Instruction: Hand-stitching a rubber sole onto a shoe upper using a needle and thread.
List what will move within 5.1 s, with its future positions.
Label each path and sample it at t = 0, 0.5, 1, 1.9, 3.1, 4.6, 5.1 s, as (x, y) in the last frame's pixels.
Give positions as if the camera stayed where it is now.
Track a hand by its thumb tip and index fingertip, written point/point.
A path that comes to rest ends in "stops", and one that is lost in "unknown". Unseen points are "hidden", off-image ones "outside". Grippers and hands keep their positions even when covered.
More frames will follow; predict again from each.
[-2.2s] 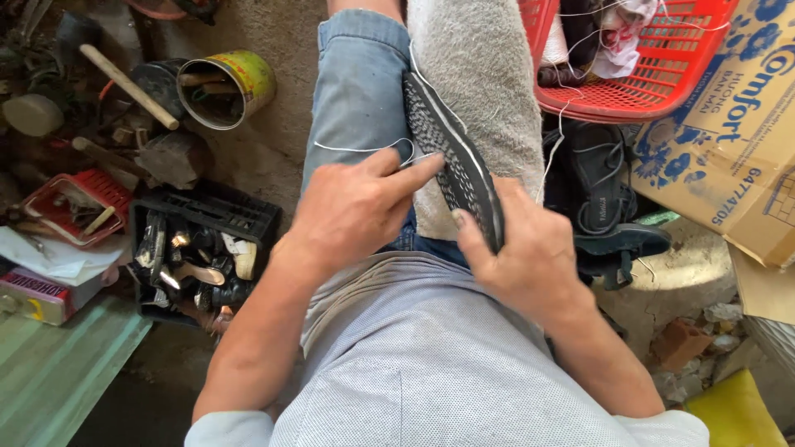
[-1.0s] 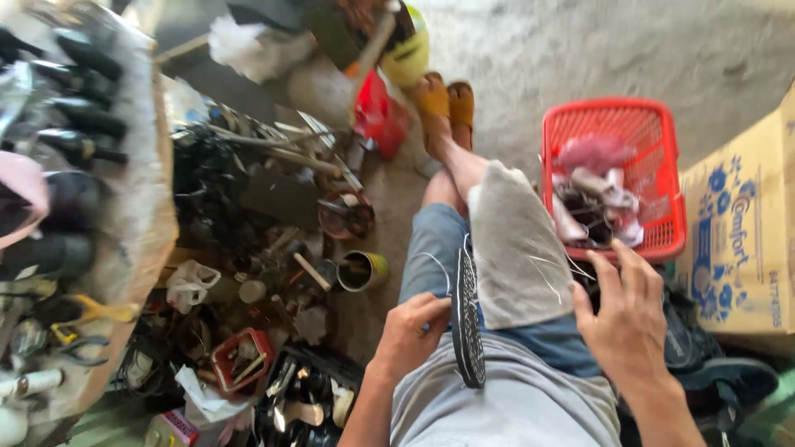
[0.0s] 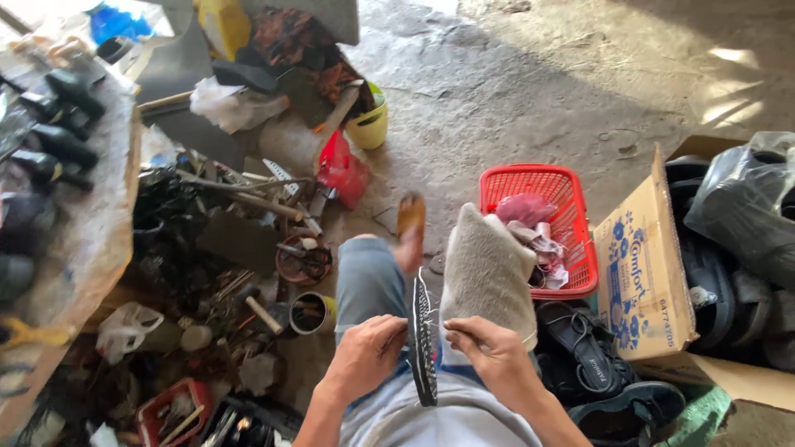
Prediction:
black rubber sole with white stitching: (422, 338) (416, 296) (400, 283) (403, 272) (434, 277) (414, 284) (421, 281)
white thread: (437, 317) (425, 276) (419, 269) (406, 256) (390, 263) (383, 259) (360, 278)
left hand: (402, 335)/(409, 329) (400, 293)/(405, 290) (389, 283)/(392, 277) (379, 284)/(371, 281) (391, 279)/(394, 275) (299, 298)/(297, 291) (404, 287)/(410, 281)
right hand: (451, 339)/(444, 328) (431, 289)/(425, 280) (415, 276)/(408, 257) (432, 279)/(439, 284) (453, 294)/(457, 296) (483, 265)/(483, 275) (425, 299)/(431, 264)

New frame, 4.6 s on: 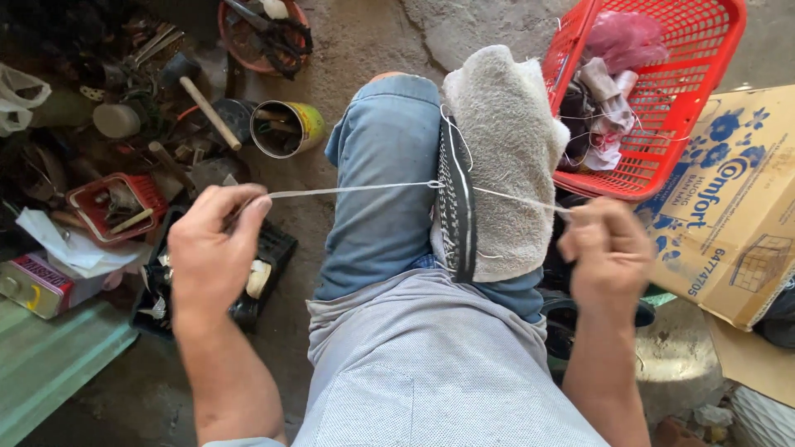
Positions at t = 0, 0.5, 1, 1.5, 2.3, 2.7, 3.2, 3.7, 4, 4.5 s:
black rubber sole with white stitching: (456, 201) (469, 201) (488, 194) (495, 194) (498, 184) (489, 194) (443, 207) stops
stitching awl needle: hidden hidden hidden (472, 243) (482, 197) (472, 202) hidden hidden hidden hidden
white thread: (432, 185) (380, 193) (388, 194) (400, 194) (414, 175) (414, 175) (513, 185) (479, 207) (484, 207) (467, 193)
left hand: (273, 202)/(268, 188) (445, 213)/(455, 203) (459, 208)/(472, 205) (474, 217)/(486, 211) (449, 225)/(478, 203) (438, 230)/(470, 198) (405, 200)/(435, 189) (426, 196)/(430, 199) (428, 192)/(437, 199) (432, 204)/(430, 208)
right hand: (582, 219)/(571, 232) (492, 292)/(503, 198) (519, 273)/(520, 253) (520, 239)/(531, 244) (530, 205)/(531, 227) (503, 234)/(518, 223) (551, 202)/(562, 218) (498, 221)/(493, 219) (504, 226)/(492, 223) (480, 215)/(476, 191)

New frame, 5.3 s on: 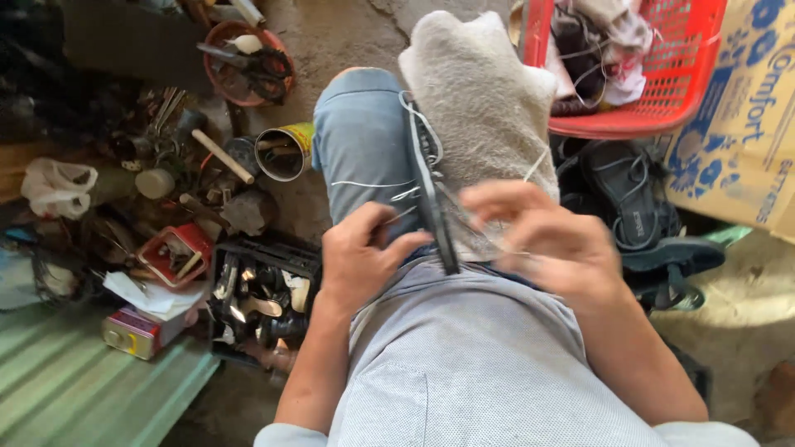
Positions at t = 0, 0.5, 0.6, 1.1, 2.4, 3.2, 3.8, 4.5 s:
black rubber sole with white stitching: (429, 186) (443, 182) (444, 182) (451, 173) (457, 169) (459, 168) (457, 166) (442, 180)
stitching awl needle: hidden (408, 201) (411, 202) (424, 206) (429, 188) (429, 183) hidden hidden
white thread: (404, 192) (414, 194) (416, 194) (418, 191) (428, 184) (433, 182) (380, 186) (426, 192)
left hand: (430, 234)/(397, 221) (413, 209)/(398, 194) (422, 202)/(420, 188) (419, 200)/(424, 201) (416, 200)/(428, 181) (408, 201)/(427, 182) (318, 208)/(341, 195) (426, 209)/(434, 195)
right hand: (521, 264)/(501, 261) (457, 236)/(466, 173) (459, 232)/(464, 178) (474, 216)/(475, 196) (488, 202)/(485, 199) (496, 197)/(489, 190) (495, 194)/(488, 190) (513, 192)/(521, 202)

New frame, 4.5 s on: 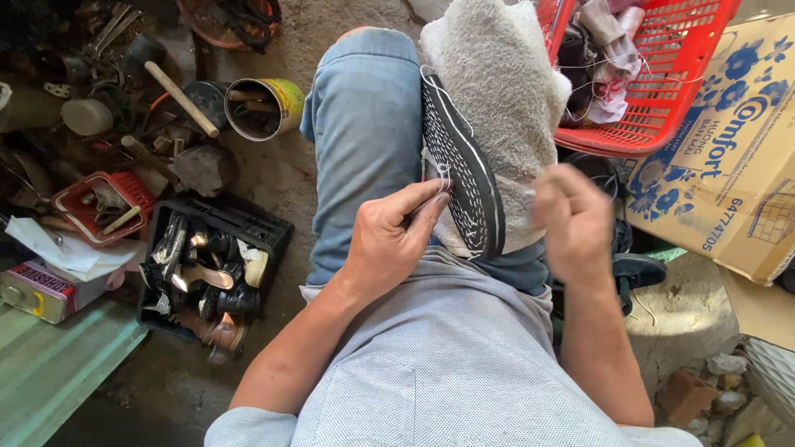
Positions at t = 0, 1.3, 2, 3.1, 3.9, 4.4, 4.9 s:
black rubber sole with white stitching: (463, 168) (496, 156) (494, 157) (455, 175) (449, 176) (444, 180) (444, 181)
stitching awl needle: hidden hidden (512, 172) hidden hidden (348, 205) (413, 201)
white thread: (443, 179) (434, 155) (434, 155) (472, 168) (457, 171) (388, 194) (412, 186)
left hand: (441, 196)/(452, 183) (439, 202)/(456, 170) (474, 207)/(505, 184) (399, 184)/(435, 170) (432, 198)/(429, 186) (382, 218)/(334, 217) (418, 201)/(415, 180)
right hand: (531, 192)/(529, 203) (558, 181)/(551, 209) (555, 188)/(547, 217) (497, 169)/(506, 152) (469, 196)/(463, 173) (474, 212)/(458, 205) (432, 280)/(473, 224)

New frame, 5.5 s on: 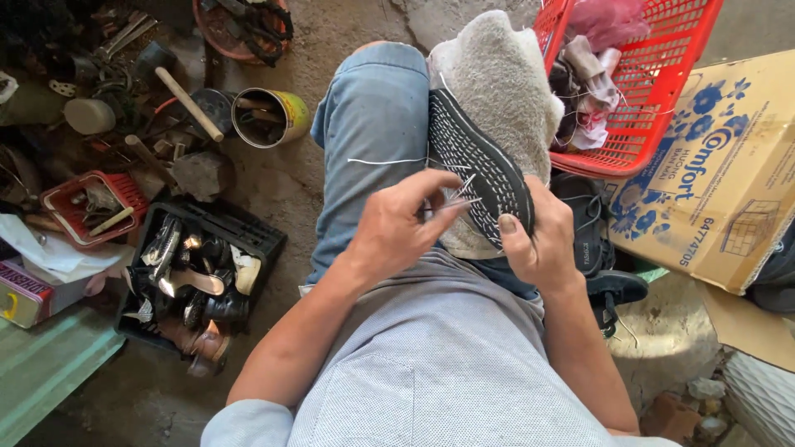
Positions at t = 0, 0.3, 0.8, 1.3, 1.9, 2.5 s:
stitching awl needle: (455, 205) (459, 219) (467, 184) hidden hidden hidden
white thread: (453, 186) (463, 191) (403, 161) (417, 184) stops
left hand: (459, 202)/(461, 186) (460, 218)/(469, 218) (462, 170)/(462, 164) (348, 210)/(354, 204) (468, 206)/(478, 197) (472, 209)/(479, 195)
right hand: (500, 215)/(499, 196) (502, 217)/(508, 207) (514, 210)/(505, 197) (515, 210)/(507, 205) (506, 223)/(507, 204) (523, 222)/(512, 176)

